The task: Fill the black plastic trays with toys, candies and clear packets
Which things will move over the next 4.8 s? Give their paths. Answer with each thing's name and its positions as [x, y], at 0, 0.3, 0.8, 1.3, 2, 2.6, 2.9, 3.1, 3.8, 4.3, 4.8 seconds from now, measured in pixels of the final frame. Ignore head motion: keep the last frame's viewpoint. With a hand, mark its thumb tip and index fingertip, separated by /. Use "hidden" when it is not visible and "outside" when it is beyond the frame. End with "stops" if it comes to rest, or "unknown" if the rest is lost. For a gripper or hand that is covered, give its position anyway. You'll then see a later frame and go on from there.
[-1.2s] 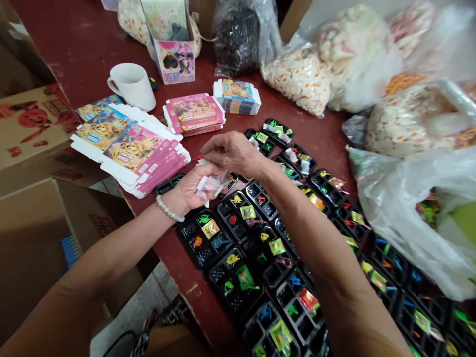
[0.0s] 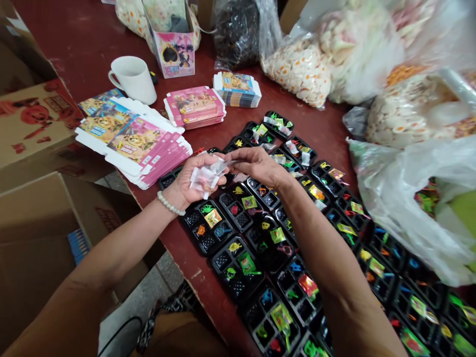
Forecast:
bunch of clear packets: [206, 178] [199, 173] [207, 177] [213, 191] [223, 183] [201, 182] [189, 190] [170, 192] [182, 190] [168, 198] [128, 207]
small clear packet: [228, 164] [241, 143] [234, 149] stops
small clear packet: hidden hidden hidden [231, 177] [234, 158] [246, 163] hidden hidden hidden [248, 163] [248, 163]
small clear packet: hidden hidden hidden hidden hidden hidden [207, 177] [213, 159] [198, 183] [213, 175] [212, 175]
left hand: [219, 162]/[223, 158] [211, 158]/[213, 154] [216, 159]/[213, 161] [221, 170]/[225, 173] [230, 163]/[232, 165] [210, 168]/[213, 160] [197, 176]/[200, 168] [179, 177]/[183, 169] [190, 177]/[190, 173] [174, 186]/[178, 176] [142, 193]/[142, 182]
right hand: [228, 166]/[219, 162] [248, 143]/[239, 144] [226, 168]/[210, 159] [224, 186]/[221, 168] [229, 166]/[234, 169] [244, 167]/[236, 162] [219, 170]/[213, 169] [216, 158]/[213, 159] [189, 190]/[193, 188] [216, 185]/[211, 181] [184, 180]/[178, 184]

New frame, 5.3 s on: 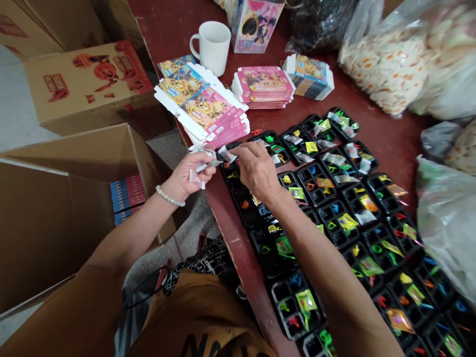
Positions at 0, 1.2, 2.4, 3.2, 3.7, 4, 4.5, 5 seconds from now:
bunch of clear packets: [202, 165] [207, 163] [212, 167] [210, 167] [227, 172] [243, 179] [218, 185] [233, 195]
small clear packet: hidden hidden hidden hidden [245, 169] [273, 170] [266, 189] [258, 210]
left hand: [215, 161]/[213, 149] [221, 152]/[219, 144] [228, 163]/[232, 152] [224, 162]/[229, 151] [244, 179]/[255, 162] [259, 186]/[271, 167] [236, 190]/[239, 180] [256, 203]/[257, 197]
right hand: [238, 154]/[228, 153] [235, 175]/[234, 175] [240, 172]/[238, 172] [238, 172]/[232, 169] [245, 163]/[242, 164] [270, 173]/[266, 178] [250, 199]/[244, 198] [269, 197]/[268, 198]

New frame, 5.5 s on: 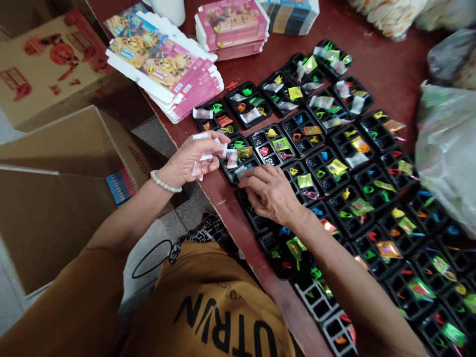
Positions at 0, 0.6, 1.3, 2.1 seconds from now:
bunch of clear packets: [205, 155] [200, 157] [208, 160] [233, 180]
left hand: [225, 149]/[227, 141] [217, 152]/[221, 142] [224, 155]/[235, 146] [250, 173]/[267, 159]
right hand: [246, 185]/[239, 185] [232, 159]/[222, 156] [245, 153]/[240, 152] unknown

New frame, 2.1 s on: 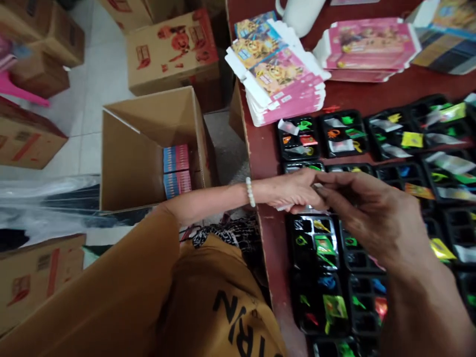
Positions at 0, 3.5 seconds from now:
left hand: [325, 208]/[352, 202] [370, 188]/[379, 165]

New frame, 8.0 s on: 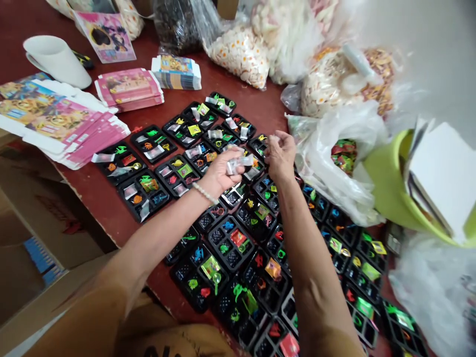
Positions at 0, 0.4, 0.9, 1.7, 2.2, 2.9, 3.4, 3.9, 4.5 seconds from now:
bunch of clear packets: [237, 164] [178, 164] [185, 179] [200, 188] [171, 182] [189, 203] [198, 208] [151, 182] [166, 203]
small clear packet: [277, 141] [260, 142] stops
small clear packet: hidden hidden hidden hidden hidden hidden [214, 191] [213, 178] hidden
left hand: [246, 152]/[239, 150] [188, 151]/[181, 141] [192, 168]/[188, 158] [208, 176]/[202, 168] [179, 169]/[172, 161] [198, 187]/[195, 180] [208, 196]/[201, 188] [157, 172]/[148, 165] [173, 184]/[167, 179]
right hand: [270, 134]/[273, 132] [252, 139]/[260, 138] unknown

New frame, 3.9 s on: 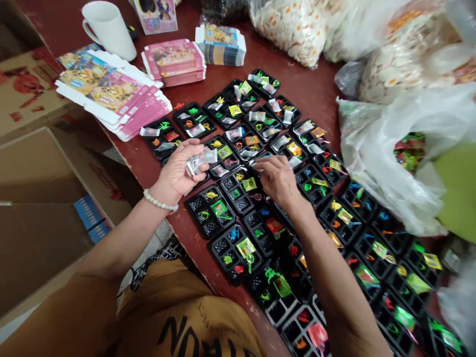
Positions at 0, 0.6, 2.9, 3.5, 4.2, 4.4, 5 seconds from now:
bunch of clear packets: [201, 161] [214, 184] [198, 217] [153, 193] [186, 205] [175, 194] [198, 214]
small clear packet: [251, 165] hidden hidden [229, 180] stops
small clear packet: hidden hidden hidden hidden [201, 221] [241, 210] [241, 208]
left hand: [210, 151]/[198, 144] [225, 164]/[217, 160] [205, 178]/[210, 198] [157, 188]/[162, 172] [194, 193]/[187, 182] [184, 182]/[174, 175] [210, 203]/[205, 199]
right hand: [265, 171]/[252, 168] [227, 183]/[221, 177] [205, 208]/[191, 201] [195, 209]/[188, 203] [212, 224]/[204, 223] [246, 215]/[238, 211] [210, 225]/[199, 217]

